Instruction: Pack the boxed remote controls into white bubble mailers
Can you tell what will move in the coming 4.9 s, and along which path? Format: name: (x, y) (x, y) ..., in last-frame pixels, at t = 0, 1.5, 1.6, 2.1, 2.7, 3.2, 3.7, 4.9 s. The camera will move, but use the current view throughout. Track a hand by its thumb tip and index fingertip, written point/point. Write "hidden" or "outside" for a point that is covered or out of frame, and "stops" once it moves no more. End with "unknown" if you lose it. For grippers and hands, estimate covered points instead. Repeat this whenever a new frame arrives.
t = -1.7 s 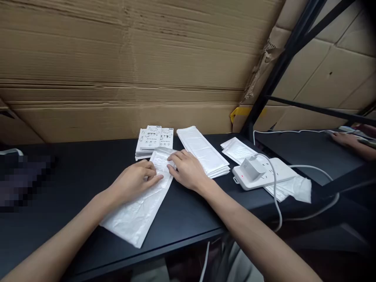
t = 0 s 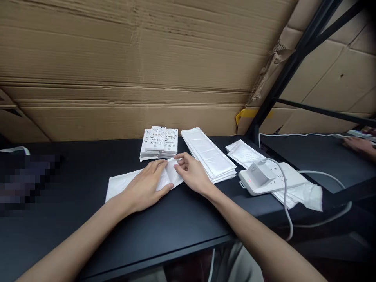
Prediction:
white bubble mailer: (144, 183) (143, 182) (144, 181) (140, 181) (139, 181) (139, 184) (141, 187) (132, 192)
white remote control box: (157, 139) (153, 138) (154, 138) (193, 145) (204, 159) (197, 154) (197, 165) (181, 172)
right hand: (176, 165)/(174, 159) (154, 152)/(155, 136) (153, 154)/(153, 137) (191, 163)/(191, 142) (206, 153)/(208, 141) (205, 149)/(216, 137) (204, 162)/(216, 149) (186, 168)/(195, 157)

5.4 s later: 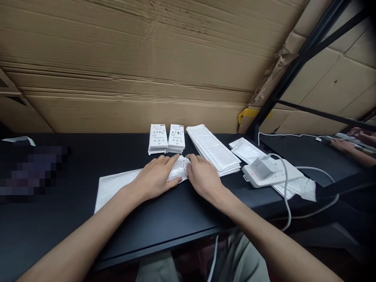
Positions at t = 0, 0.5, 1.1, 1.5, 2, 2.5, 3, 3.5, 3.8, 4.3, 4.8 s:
white bubble mailer: (143, 182) (143, 180) (145, 178) (149, 177) (152, 175) (156, 176) (137, 196) (103, 180) (102, 158) (102, 151) (101, 153)
white bubble mailer: (213, 147) (213, 147) (213, 147) (213, 147) (213, 147) (213, 147) (213, 147) (213, 147) (218, 146) (218, 148) (182, 155)
left hand: (180, 177)/(179, 155) (176, 178)/(175, 156) (177, 177)/(178, 158) (180, 177)/(181, 158) (184, 176)/(185, 156) (185, 177)/(187, 156) (148, 197)/(153, 187) (119, 172)/(112, 167) (122, 148)/(112, 148) (127, 144)/(114, 143) (173, 165)/(179, 155)
right hand: (190, 163)/(188, 159) (191, 162)/(188, 158) (191, 164)/(186, 162) (188, 163)/(185, 162) (184, 170)/(186, 167) (188, 171)/(187, 171) (190, 163)/(190, 160) (191, 163)/(188, 161) (211, 151)/(215, 144) (223, 155)/(227, 147) (181, 144)/(191, 134)

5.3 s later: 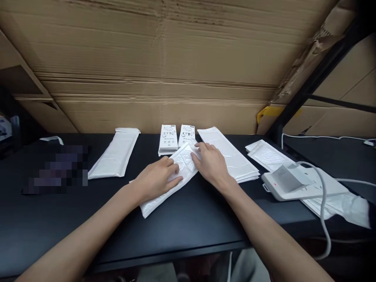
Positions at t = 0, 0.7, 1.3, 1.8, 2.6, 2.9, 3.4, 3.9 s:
white bubble mailer: (172, 177) (162, 171) (168, 166) (157, 174) (151, 175) (151, 174) (152, 176) (149, 181)
white remote control box: (187, 135) (187, 135) (187, 135) (187, 135) (194, 137) (209, 149) (210, 156) (208, 147)
left hand: (181, 178)/(176, 176) (185, 181)/(182, 157) (175, 173)/(176, 153) (182, 181)/(184, 159) (177, 178)/(180, 158) stops
right hand: (194, 153)/(196, 148) (193, 158)/(190, 149) (202, 151)/(200, 144) (192, 155)/(192, 145) (187, 153)/(191, 134) (198, 158)/(207, 143) (216, 150)/(222, 141) (215, 146)/(231, 132)

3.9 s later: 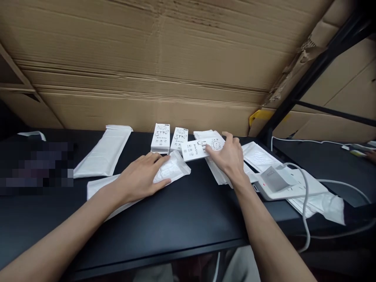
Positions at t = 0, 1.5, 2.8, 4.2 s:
white remote control box: (201, 148) (192, 158) (180, 161) hidden
right hand: (208, 146)/(223, 134) (203, 151)/(205, 144) (185, 160)/(183, 157) (173, 170)/(179, 172)

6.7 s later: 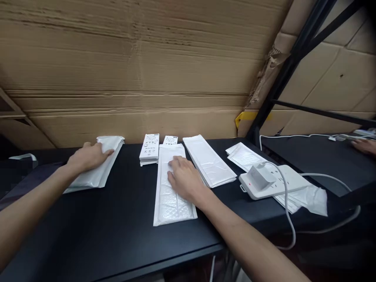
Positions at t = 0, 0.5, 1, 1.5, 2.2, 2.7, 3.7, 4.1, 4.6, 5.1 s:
white bubble mailer: (173, 184) (151, 208) (150, 217) (144, 210) (144, 183) (143, 185) (139, 189) (138, 186) stops
white remote control box: (150, 146) (150, 146) (150, 146) (150, 146) (150, 146) (150, 146) (159, 145) (199, 158) (206, 160) (195, 150)
left hand: (116, 146)/(102, 149) (133, 149)/(125, 144) (162, 192)/(173, 194) (170, 198)/(164, 189) (165, 187)/(165, 165) (163, 187)/(166, 166) (164, 186)/(165, 167) (164, 184)/(165, 166) stops
right hand: (170, 171)/(170, 165) (162, 179)/(165, 179) (174, 169)/(177, 166) (172, 168)/(174, 169) (176, 158)/(177, 158) (175, 160)/(175, 160) (151, 163)/(153, 143) (191, 169)/(197, 150) (205, 157)/(208, 141) (198, 148)/(209, 131)

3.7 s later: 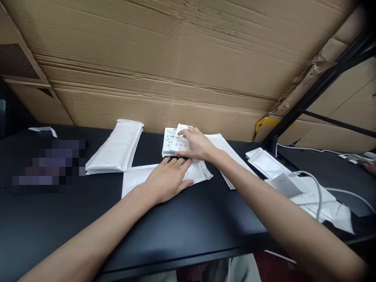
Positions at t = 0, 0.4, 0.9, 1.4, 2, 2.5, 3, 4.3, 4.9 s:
white remote control box: (183, 137) (222, 156) (225, 160) (218, 148) (212, 157) (208, 161) (204, 163) (199, 166) hidden
right hand: (177, 154)/(179, 135) (216, 167)/(222, 148) (228, 156)/(231, 141) (226, 146)/(239, 131) (219, 154)/(232, 138) (217, 157)/(223, 145) (221, 154)/(221, 147) (210, 162)/(204, 156) (206, 163)/(200, 157)

